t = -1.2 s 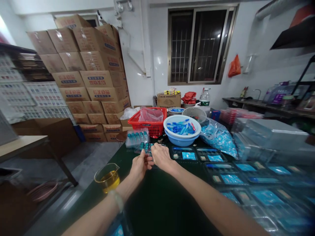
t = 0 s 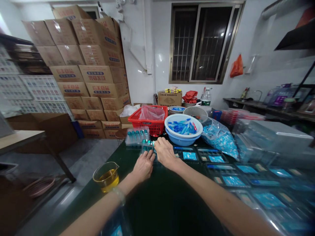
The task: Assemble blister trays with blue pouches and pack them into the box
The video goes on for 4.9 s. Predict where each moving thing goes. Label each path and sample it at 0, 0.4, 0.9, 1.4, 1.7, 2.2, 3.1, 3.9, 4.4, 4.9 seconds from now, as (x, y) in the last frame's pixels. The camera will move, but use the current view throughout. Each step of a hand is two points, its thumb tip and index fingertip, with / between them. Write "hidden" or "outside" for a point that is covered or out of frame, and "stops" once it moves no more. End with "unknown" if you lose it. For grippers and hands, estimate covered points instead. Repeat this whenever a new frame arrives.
blister tray with blue pouch and pen: (186, 155) (186, 155) (186, 155) (185, 162) (182, 198) outside (181, 227) outside stops
clear lid with teal capsules: (149, 151) (148, 155) (134, 178) (116, 210) (134, 214) (146, 213) (183, 224) (183, 234) stops
left hand: (150, 166)/(156, 156) (144, 160)/(143, 149) unknown
right hand: (157, 147)/(156, 148) (154, 156)/(154, 158) (161, 181)/(160, 177) (193, 169)/(191, 170) (198, 212)/(194, 214) outside outside outside/(203, 232) (191, 231)/(183, 227) (191, 231)/(183, 233)

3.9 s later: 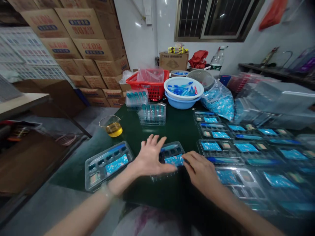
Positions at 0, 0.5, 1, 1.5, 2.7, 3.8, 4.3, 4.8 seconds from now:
blister tray with blue pouch and pen: (167, 161) (167, 161) (168, 162) (168, 159) hidden (161, 164) stops
clear lid with teal capsules: (167, 159) (167, 159) (167, 160) (168, 158) (152, 134) (103, 141) (86, 155) (94, 160)
left hand: (175, 168)/(167, 138) (149, 157)/(148, 150) (147, 157)/(151, 155) (171, 179)/(169, 149) (143, 149)/(154, 141) (84, 146)/(116, 135) (60, 165)/(101, 153) (69, 168)/(110, 155)
right hand: (188, 161)/(183, 159) (174, 159)/(169, 157) (174, 159)/(169, 160) (184, 160)/(177, 156) (156, 143)/(154, 149) (123, 195)/(120, 204) (124, 134)/(118, 136) (121, 133)/(116, 134)

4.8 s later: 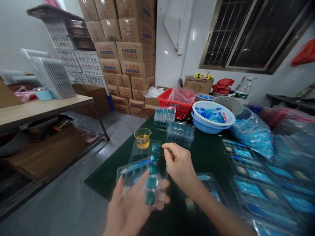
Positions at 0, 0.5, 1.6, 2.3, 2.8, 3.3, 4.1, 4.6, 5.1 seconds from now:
blister tray with blue pouch and pen: (204, 194) (204, 194) (205, 189) (208, 189) (145, 173) (142, 174) stops
clear lid with teal capsules: (147, 172) (139, 166) (203, 187) (207, 186) (144, 171) stops
clear lid with teal capsules: hidden hidden hidden hidden hidden hidden (185, 129) (211, 146) (218, 171)
left hand: (123, 173)/(156, 169) (133, 184)/(135, 164) (201, 216)/(202, 182) (210, 212)/(211, 173) (142, 192)/(149, 160) (117, 156)/(115, 150) (180, 129)/(176, 133) (201, 149)/(202, 153) (197, 177)/(194, 165)
right hand: (168, 149)/(162, 149) (167, 226)/(163, 233) outside outside (202, 232)/(196, 229) (179, 228)/(176, 227) (200, 205)/(192, 197) (234, 176)/(235, 158) (245, 204)/(238, 197)

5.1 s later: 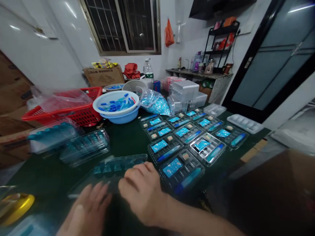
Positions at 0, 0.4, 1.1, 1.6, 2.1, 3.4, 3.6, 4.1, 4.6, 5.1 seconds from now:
blister tray with blue pouch and pen: (182, 172) (182, 172) (149, 196) (123, 213) (123, 214) (119, 220) (119, 220) (128, 211) stops
clear lid with teal capsules: (111, 174) (108, 189) (86, 208) (78, 204) (90, 200) (122, 179) (95, 205) (104, 208) (125, 184) (124, 201)
left hand: (90, 202)/(93, 186) (81, 198)/(111, 171) (50, 204)/(102, 175) (44, 206)/(87, 170) (60, 194)/(101, 162) (83, 192)/(91, 186) (75, 198)/(99, 184) (100, 198)/(111, 166) (100, 190)/(110, 166) outside
right hand: (126, 190)/(124, 187) (118, 231)/(120, 210) outside/(130, 219) outside/(116, 218) outside/(122, 220) (145, 189)/(143, 187) (131, 217)/(120, 225) (153, 215)/(146, 204) (148, 210)/(142, 203) (140, 173)/(138, 165)

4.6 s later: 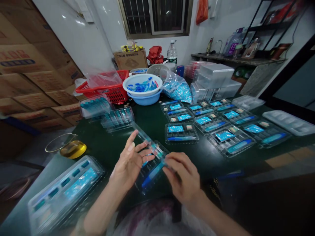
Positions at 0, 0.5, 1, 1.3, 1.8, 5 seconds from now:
blister tray with blue pouch and pen: (152, 168) (152, 168) (147, 166) (149, 162) (141, 164) (79, 175)
clear lid with teal capsules: (150, 146) (147, 160) (150, 165) (153, 160) (149, 160) (79, 174)
left hand: (133, 143)/(138, 131) (133, 180)/(134, 186) (139, 183)/(133, 186) (165, 182)/(152, 150) (139, 185)/(137, 150) (117, 116)/(117, 109)
right hand: (168, 169)/(164, 162) (160, 144)/(158, 138) (159, 148)/(158, 143) (172, 146)/(169, 142) (175, 158)/(172, 153) (127, 131)/(121, 121)

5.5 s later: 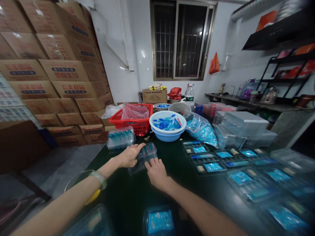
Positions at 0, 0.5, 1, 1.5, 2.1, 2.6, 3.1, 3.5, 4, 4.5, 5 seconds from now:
blister tray with blue pouch and pen: (168, 222) (168, 222) (168, 222) (168, 222) (168, 222) (168, 222) (168, 222) (168, 222) (168, 222) (168, 222) outside
clear lid with teal capsules: (144, 156) (169, 157) (191, 175) (192, 177) (191, 180) (186, 177) (183, 185) (180, 195) (195, 216) outside outside
clear lid with teal capsules: (144, 158) (171, 159) (194, 177) (196, 179) (194, 182) (191, 181) (197, 185) (207, 199) stops
left hand: (135, 160)/(145, 144) (157, 166)/(172, 150) (177, 183)/(192, 167) (189, 197)/(194, 164) (196, 197)/(208, 168) (198, 162)/(195, 164) unknown
right hand: (149, 172)/(146, 163) (187, 162)/(181, 157) (202, 179)/(202, 177) (205, 174)/(204, 180) (203, 174)/(202, 178) (202, 176)/(204, 180) (211, 180)/(214, 181) (210, 203)/(201, 199) (224, 232)/(217, 231) outside outside

